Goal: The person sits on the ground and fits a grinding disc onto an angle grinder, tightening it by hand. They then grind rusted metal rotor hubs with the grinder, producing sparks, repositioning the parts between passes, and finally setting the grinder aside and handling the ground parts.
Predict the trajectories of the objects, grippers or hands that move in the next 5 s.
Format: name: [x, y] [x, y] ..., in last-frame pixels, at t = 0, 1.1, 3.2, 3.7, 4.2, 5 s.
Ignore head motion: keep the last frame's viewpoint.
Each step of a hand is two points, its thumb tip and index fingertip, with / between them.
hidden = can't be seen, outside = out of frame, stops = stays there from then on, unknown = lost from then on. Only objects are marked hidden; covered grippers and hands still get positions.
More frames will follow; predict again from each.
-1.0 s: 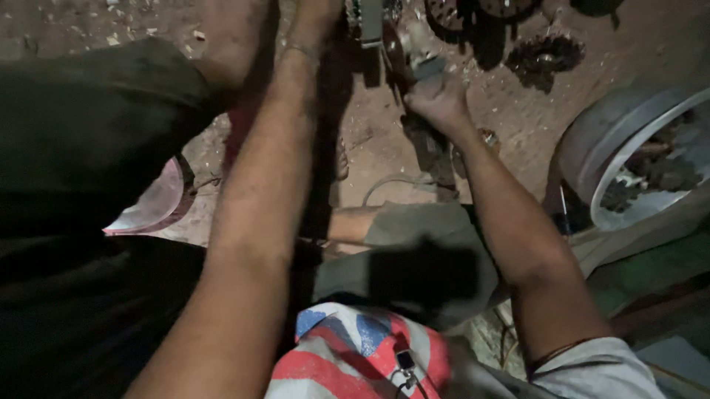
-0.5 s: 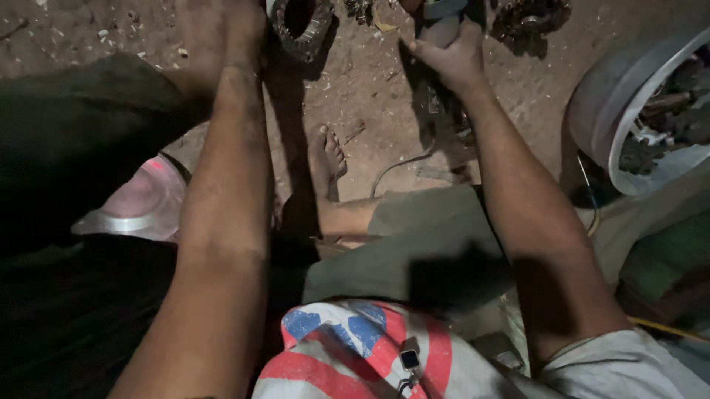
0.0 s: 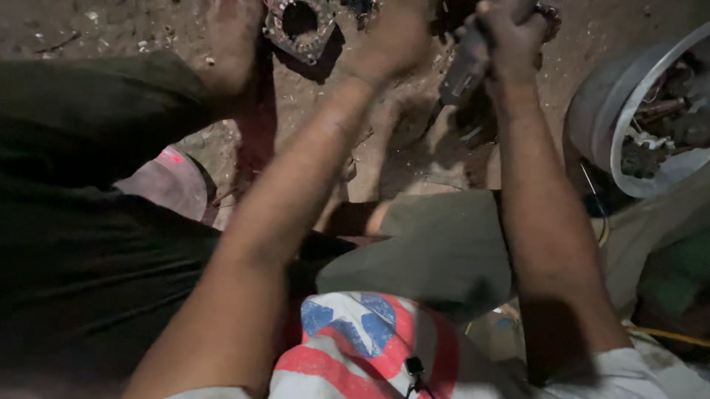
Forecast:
angle grinder with red disc: [479, 44] [528, 56] [511, 134] [510, 136] [510, 143] [543, 163]
right hand: [490, 8]/[492, 7] [503, 53]/[509, 56] [491, 136]/[513, 140] [492, 144]/[509, 148] [488, 149]/[499, 153] [562, 202]/[564, 200]

